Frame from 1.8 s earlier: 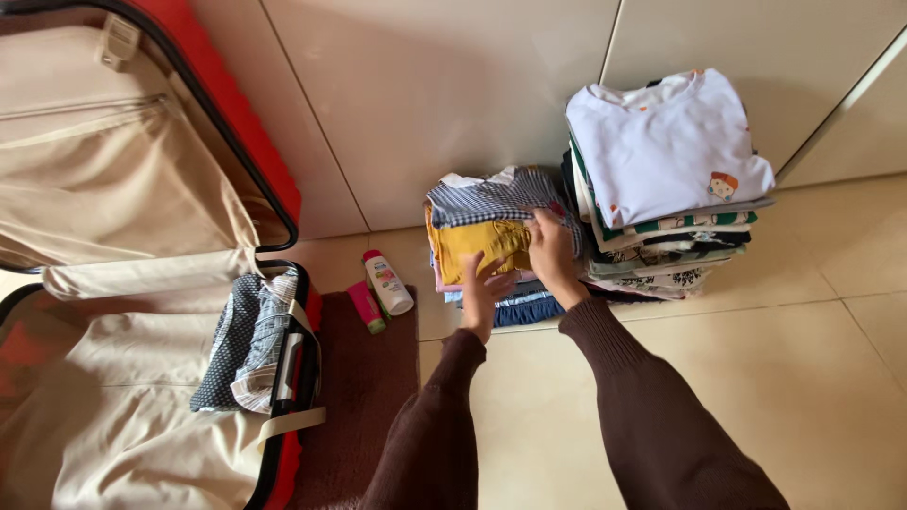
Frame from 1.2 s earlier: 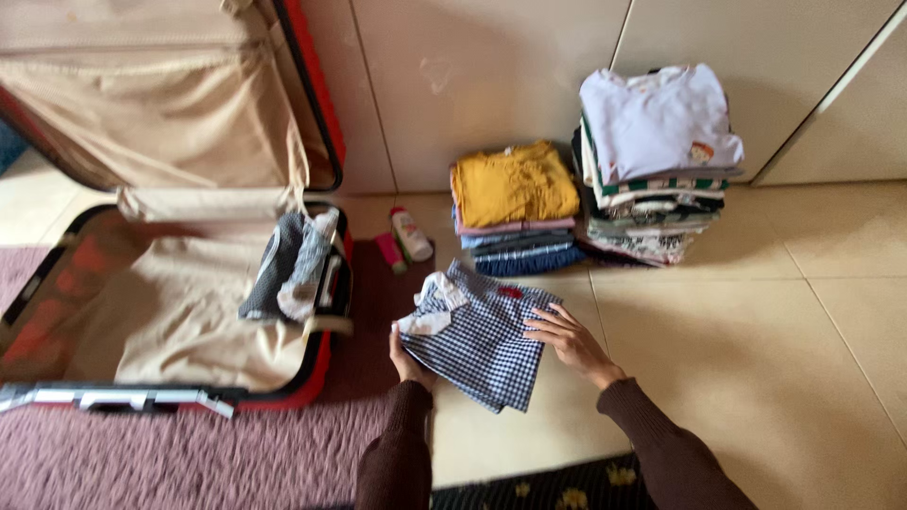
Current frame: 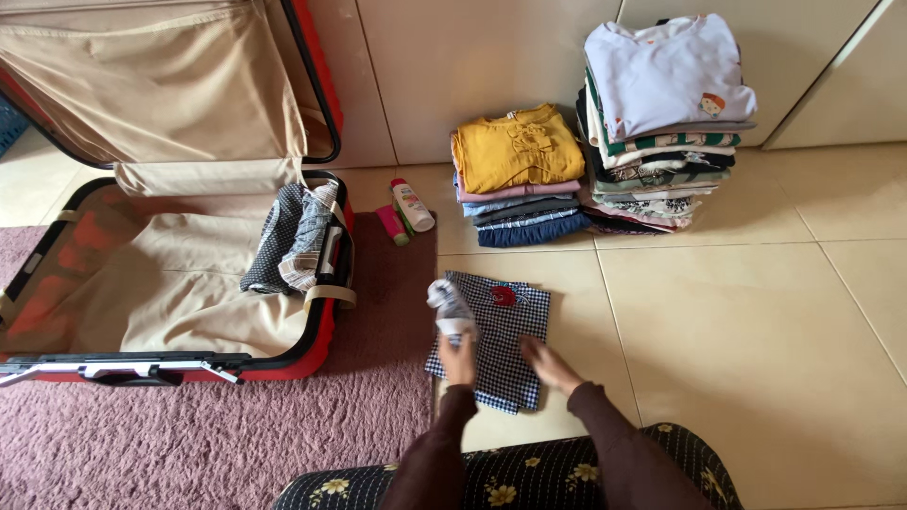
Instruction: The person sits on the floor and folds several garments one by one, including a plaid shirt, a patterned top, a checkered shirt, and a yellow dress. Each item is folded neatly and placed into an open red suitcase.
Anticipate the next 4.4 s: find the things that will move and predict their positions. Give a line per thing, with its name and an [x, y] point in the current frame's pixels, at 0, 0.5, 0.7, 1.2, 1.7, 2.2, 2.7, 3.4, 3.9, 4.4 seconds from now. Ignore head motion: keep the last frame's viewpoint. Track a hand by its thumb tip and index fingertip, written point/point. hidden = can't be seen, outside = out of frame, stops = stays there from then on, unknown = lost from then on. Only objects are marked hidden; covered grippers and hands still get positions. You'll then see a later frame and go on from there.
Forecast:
blue checkered shirt with white collar: [492, 340] [541, 348] [544, 349] [550, 340] [554, 330] [528, 335] [516, 337] [516, 338] [514, 338] [525, 332]
left hand: [469, 333]/[464, 325] [554, 368]/[556, 362] [512, 367]/[492, 338] [526, 368]/[493, 334] [512, 352]/[497, 339] [392, 350]/[383, 350] [390, 378]/[373, 364] [463, 348]/[458, 335] [409, 355]/[366, 350] [415, 370]/[396, 381]
right hand: [522, 346]/[521, 335] [678, 324]/[637, 325] [653, 333]/[640, 334] [634, 326]/[648, 312] [566, 331]/[575, 297] [548, 361]/[547, 324] [550, 358]/[545, 324] [560, 362]/[541, 325] [560, 362]/[541, 324] [580, 345]/[552, 313]

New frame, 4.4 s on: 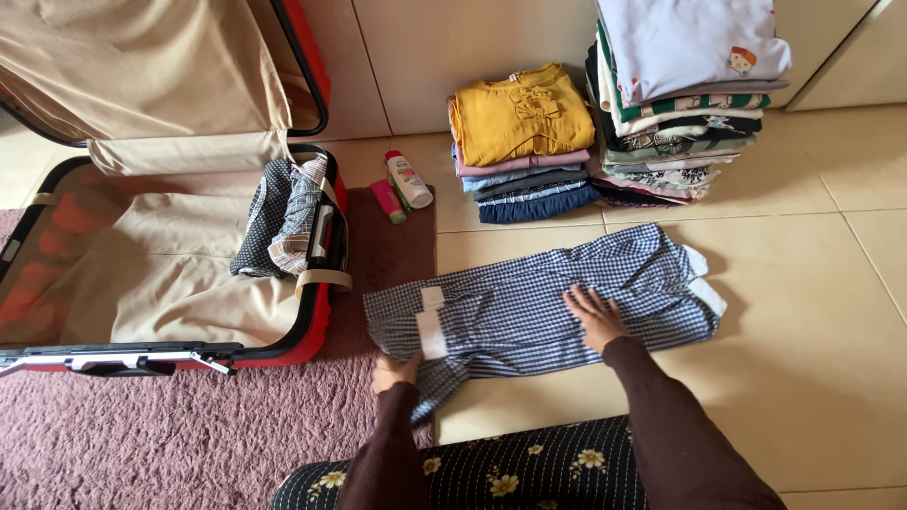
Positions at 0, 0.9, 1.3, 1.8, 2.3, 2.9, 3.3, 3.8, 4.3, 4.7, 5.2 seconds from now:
blue checkered shirt with white collar: [536, 313] [584, 294] [581, 310] [578, 312] [572, 308] [569, 307] [530, 317] [557, 318] [567, 317] [562, 319] [562, 303]
left hand: [420, 354]/[401, 364] [468, 383]/[443, 386] [473, 390]/[448, 390] [446, 371]/[435, 366] [435, 352]/[414, 334] [432, 340]/[415, 319] [392, 314]/[396, 305] [513, 353]/[499, 317] [496, 333]/[487, 317] [493, 356]/[485, 345] [548, 392]/[537, 372]
right hand: [593, 327]/[564, 293] [557, 330]/[572, 301] [490, 419]/[491, 369] [482, 417]/[477, 399] [470, 399]/[462, 381] [465, 386]/[456, 345] [464, 342]/[458, 347] [622, 320]/[616, 315] [651, 315]/[656, 301] [583, 376]/[539, 340] [567, 380]/[556, 347]

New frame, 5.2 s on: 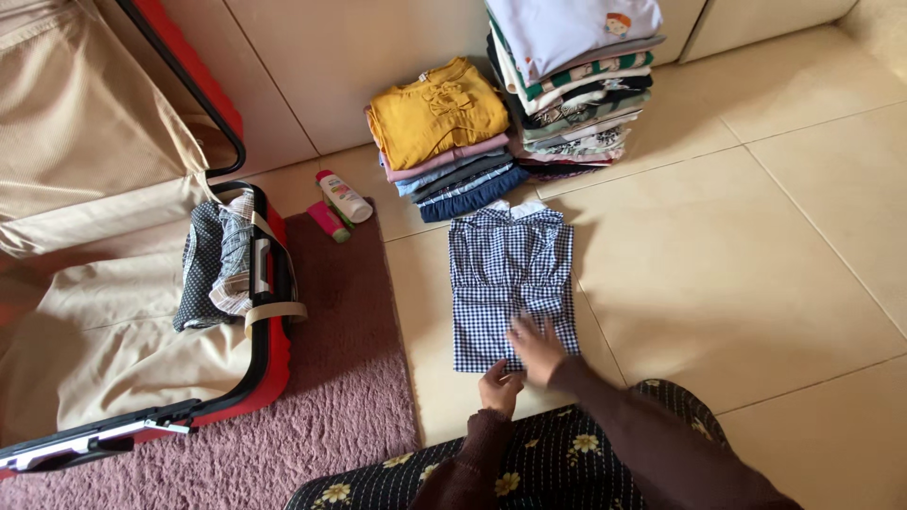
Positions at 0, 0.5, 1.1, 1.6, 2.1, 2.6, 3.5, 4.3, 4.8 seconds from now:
left hand: [516, 376]/[504, 359] [485, 376]/[488, 363] [490, 346]/[486, 343] [495, 368]/[496, 345] [489, 353]/[493, 343] [493, 352]/[495, 344] [482, 368]/[488, 349] [482, 347]/[483, 344] [491, 356]/[488, 344]
right hand: [530, 361]/[514, 332] [529, 364]/[524, 356] [525, 360]/[523, 351] [528, 361]/[527, 346] [536, 353]/[526, 340] [537, 351]/[537, 354] stops

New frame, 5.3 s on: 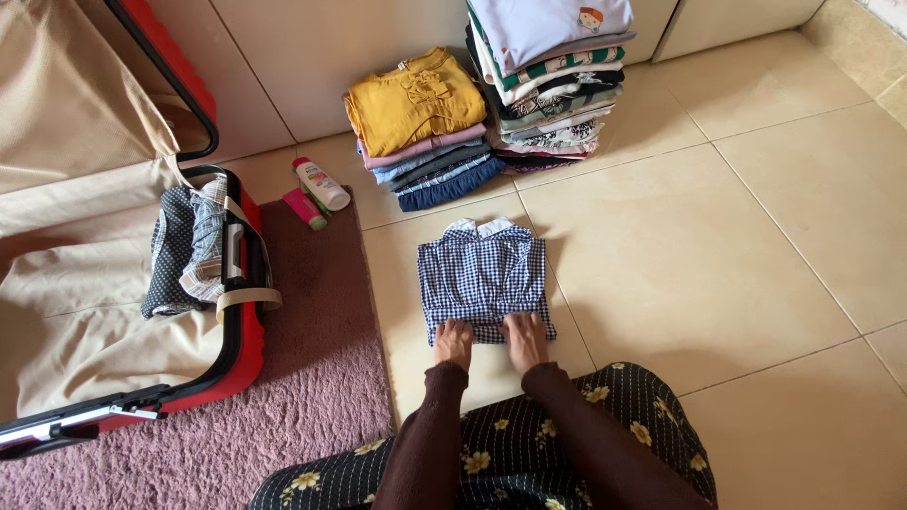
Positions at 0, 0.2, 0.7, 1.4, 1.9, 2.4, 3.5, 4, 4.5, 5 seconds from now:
blue checkered shirt with white collar: [483, 283] [485, 284] [480, 286] [484, 294] [483, 291] [478, 290] [482, 297] [476, 300] [476, 316] [471, 314]
left hand: [473, 337]/[467, 334] [472, 328]/[469, 332] [469, 336]/[465, 332] [462, 344]/[463, 329] [468, 332]/[463, 327] [471, 328]/[461, 329] [466, 327]/[468, 321] [462, 327]/[460, 317] [462, 350]/[453, 327] [460, 336]/[450, 332]
right hand: [507, 327]/[510, 323] [504, 343]/[506, 327] [507, 334]/[503, 322] [505, 335]/[498, 326] [497, 340]/[494, 323] [501, 333]/[492, 317] [497, 345]/[497, 314] [494, 329]/[492, 307] [481, 335]/[497, 336] [475, 351]/[484, 315]

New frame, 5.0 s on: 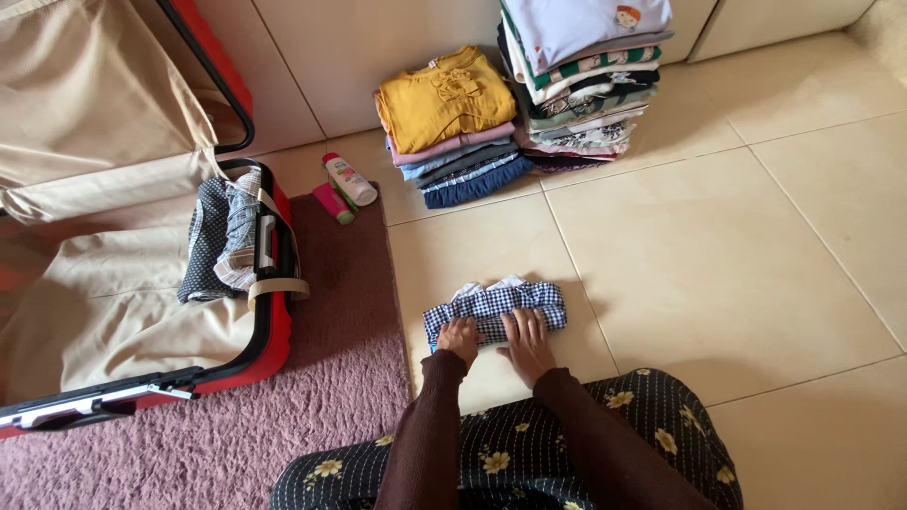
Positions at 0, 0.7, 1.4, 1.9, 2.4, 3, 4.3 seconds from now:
blue checkered shirt with white collar: [493, 312] [490, 317] [491, 322] [488, 318] [482, 313] [486, 306] [346, 361]
left hand: [481, 333]/[471, 329] [487, 356]/[471, 316] [484, 343]/[468, 316] [475, 342]/[472, 303] [486, 328]/[468, 301] [484, 313]/[469, 303] [353, 324]/[346, 323]
right hand: [496, 349]/[507, 313] [497, 337]/[506, 314] [493, 347]/[499, 310] [491, 330]/[494, 301] [485, 320]/[496, 301] [490, 336]/[489, 300] [363, 378]/[362, 333]

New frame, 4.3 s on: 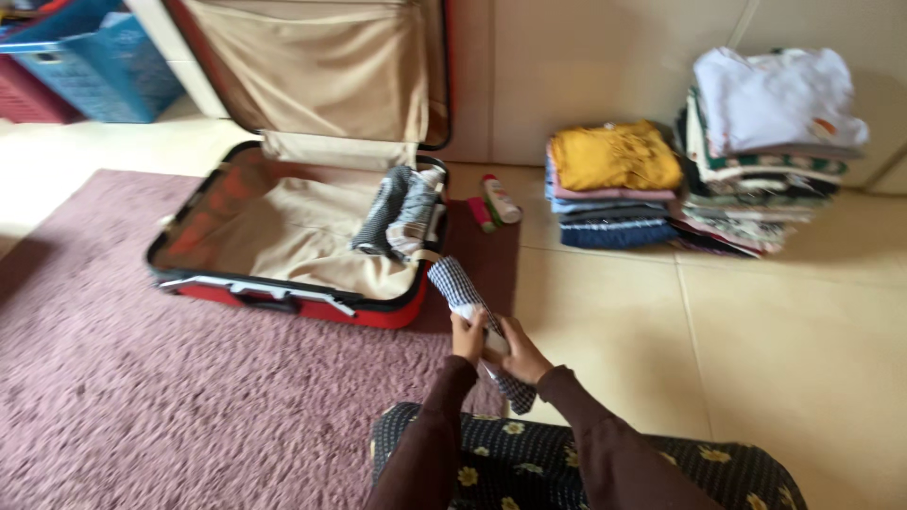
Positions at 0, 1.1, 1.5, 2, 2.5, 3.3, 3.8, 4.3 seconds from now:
blue checkered shirt with white collar: [479, 330] [355, 205] [352, 215] stops
mustard yellow dress: [614, 157] [614, 157] [614, 157] [614, 157] [614, 157] [614, 157] [585, 161] [565, 245]
left hand: [481, 307]/[472, 305] [360, 215]/[352, 215] [354, 220]/[350, 217] [350, 217]/[344, 221] [343, 224]/[343, 211] [571, 189]/[570, 160] [562, 182]/[572, 164] [539, 248]/[559, 245]
right hand: [483, 352]/[491, 315] [348, 234]/[360, 200] [340, 239]/[348, 212] [348, 244]/[349, 217] [344, 248]/[346, 227] [577, 188]/[579, 157] [606, 178]/[586, 154] [600, 264]/[574, 238]

